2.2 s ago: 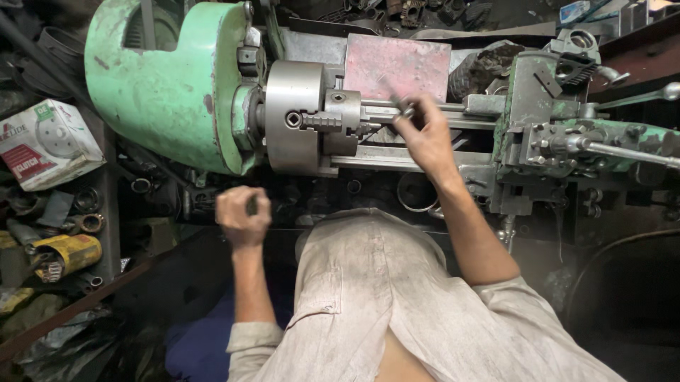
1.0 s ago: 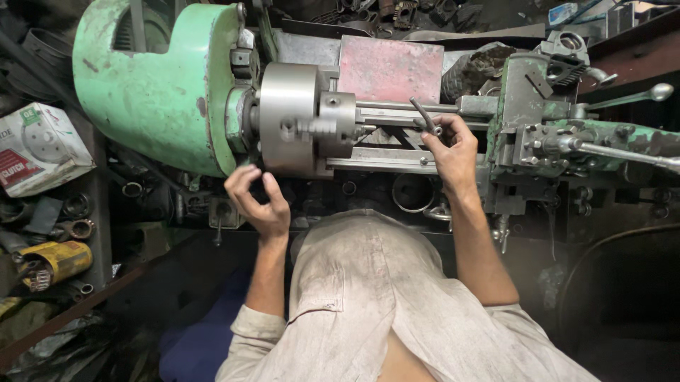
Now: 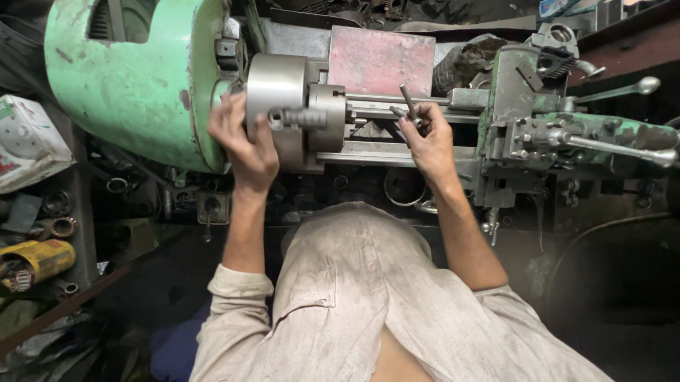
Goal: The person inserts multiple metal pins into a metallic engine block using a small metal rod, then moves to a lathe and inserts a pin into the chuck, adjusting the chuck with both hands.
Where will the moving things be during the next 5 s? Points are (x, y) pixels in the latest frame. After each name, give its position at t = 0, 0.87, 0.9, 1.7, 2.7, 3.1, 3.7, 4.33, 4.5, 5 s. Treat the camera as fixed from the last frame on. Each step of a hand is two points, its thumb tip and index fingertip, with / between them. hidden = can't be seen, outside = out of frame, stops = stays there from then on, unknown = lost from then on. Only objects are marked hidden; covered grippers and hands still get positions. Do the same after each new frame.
metal T-handle chuck key: (410, 112) (388, 101) (382, 108) (416, 102) (419, 116) (449, 110) (443, 123) (442, 131) stops
small metal switch lever: (208, 228) (201, 206) (201, 205) hidden hidden (214, 211) (210, 229) stops
left hand: (263, 116)/(231, 101) (219, 197)/(181, 187) (217, 198)/(171, 188) (231, 188)/(226, 184) (233, 191)/(226, 183) (238, 185)/(191, 183) (265, 171)/(262, 171) (258, 110)/(257, 116) (248, 105)/(250, 104) (270, 91)/(238, 79)
right hand: (402, 121)/(409, 116) (382, 114)/(388, 104) (378, 119)/(384, 108) (411, 115)/(418, 103) (407, 120)/(415, 117) (435, 107)/(445, 110) (431, 127)/(440, 131) (434, 139)/(441, 139) stops

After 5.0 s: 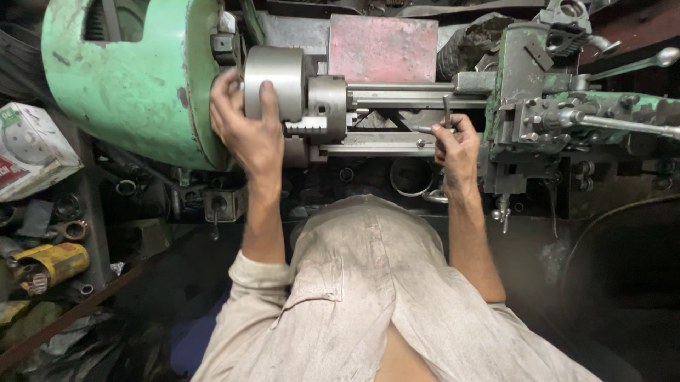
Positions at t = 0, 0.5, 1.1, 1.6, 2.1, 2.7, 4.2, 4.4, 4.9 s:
metal T-handle chuck key: (444, 120) (411, 110) (380, 103) (414, 90) (421, 97) (398, 104) (415, 94) (418, 97) (409, 101)
small metal switch lever: (216, 226) (216, 226) (218, 210) (219, 210) (214, 228) stops
left hand: (267, 85)/(234, 74) (279, 166)/(269, 167) (241, 202)/(197, 190) (245, 207)/(196, 190) (250, 171)/(250, 170) (269, 165)/(272, 153) (250, 179)/(247, 175) (250, 174)/(247, 170) (255, 162)/(248, 152)
right hand: (436, 126)/(443, 126) (399, 119)/(406, 116) (379, 110)/(385, 101) (407, 100)/(415, 93) (416, 109)/(423, 102) (394, 113)/(400, 106) (411, 106)/(418, 97) (414, 110)/(421, 101) (406, 114)/(414, 107)

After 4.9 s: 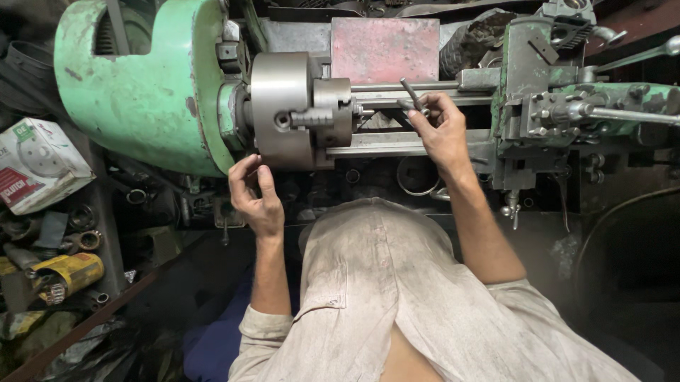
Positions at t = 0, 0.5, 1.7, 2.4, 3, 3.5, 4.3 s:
metal T-handle chuck key: (413, 101) (393, 95) (410, 92) (402, 104) (382, 69) (361, 86) (335, 96)
left hand: (262, 167)/(255, 157) (274, 167)/(271, 160) (256, 188)/(233, 183) (266, 160)/(261, 150) (258, 86)/(249, 69) (281, 163)/(276, 168) (333, 110)/(321, 90)
right hand: (411, 113)/(418, 106) (390, 108)/(396, 99) (406, 105)/(413, 93) (400, 116)/(408, 106) (382, 80)/(385, 70) (377, 94)/(367, 81) (370, 85)/(343, 77)

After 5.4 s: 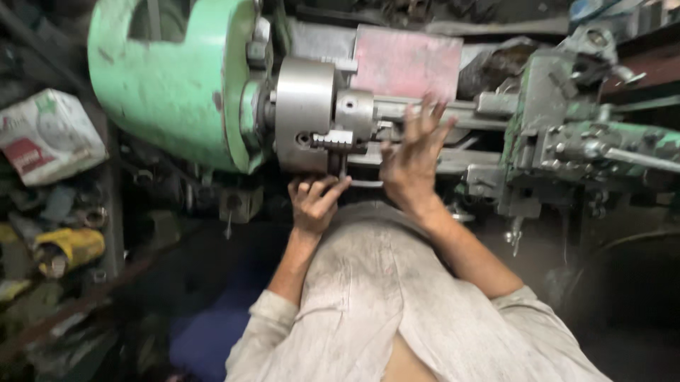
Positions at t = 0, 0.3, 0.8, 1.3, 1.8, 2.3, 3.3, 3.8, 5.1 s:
metal T-handle chuck key: (348, 178) (358, 185) (341, 218) (312, 216) stops
grey sandpaper strip: hidden hidden hidden hidden hidden (358, 211) (366, 214) (370, 216) (400, 165)
small metal switch lever: (228, 225) (228, 225) (228, 225) (228, 225) (228, 225) (228, 225) (228, 225) (228, 225) (234, 204)
left hand: (335, 188)/(347, 178) (338, 181)/(344, 165) (333, 219)/(334, 210) (354, 208)/(340, 203) (353, 206)/(347, 205) (340, 227)/(343, 228) (333, 178)/(328, 179) (361, 230)/(367, 228) (259, 193)/(215, 173)
right hand: (382, 134)/(411, 103) (380, 170)/(383, 169) (377, 228)/(382, 213) (387, 232)/(388, 215) (407, 236)/(408, 220) (399, 230)/(400, 214) (399, 230)/(401, 216) (393, 227)/(395, 210) (411, 167)/(404, 157)

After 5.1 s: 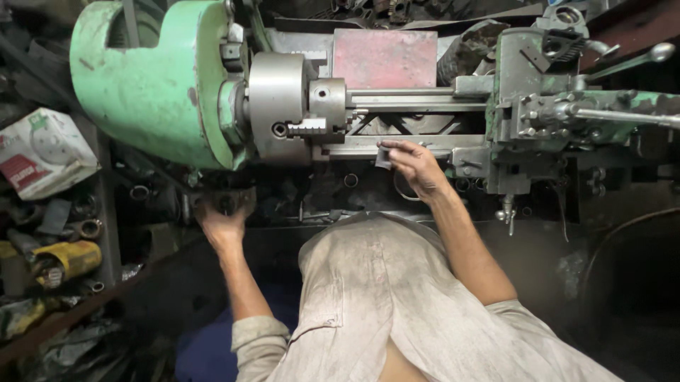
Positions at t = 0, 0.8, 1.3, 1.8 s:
grey sandpaper strip: (384, 156) (369, 124) stops
left hand: (248, 197)/(204, 181) (254, 189)/(215, 185) (251, 192)/(215, 192) (255, 192)/(210, 194)
right hand: (394, 157)/(387, 148) (368, 120)/(369, 108) stops

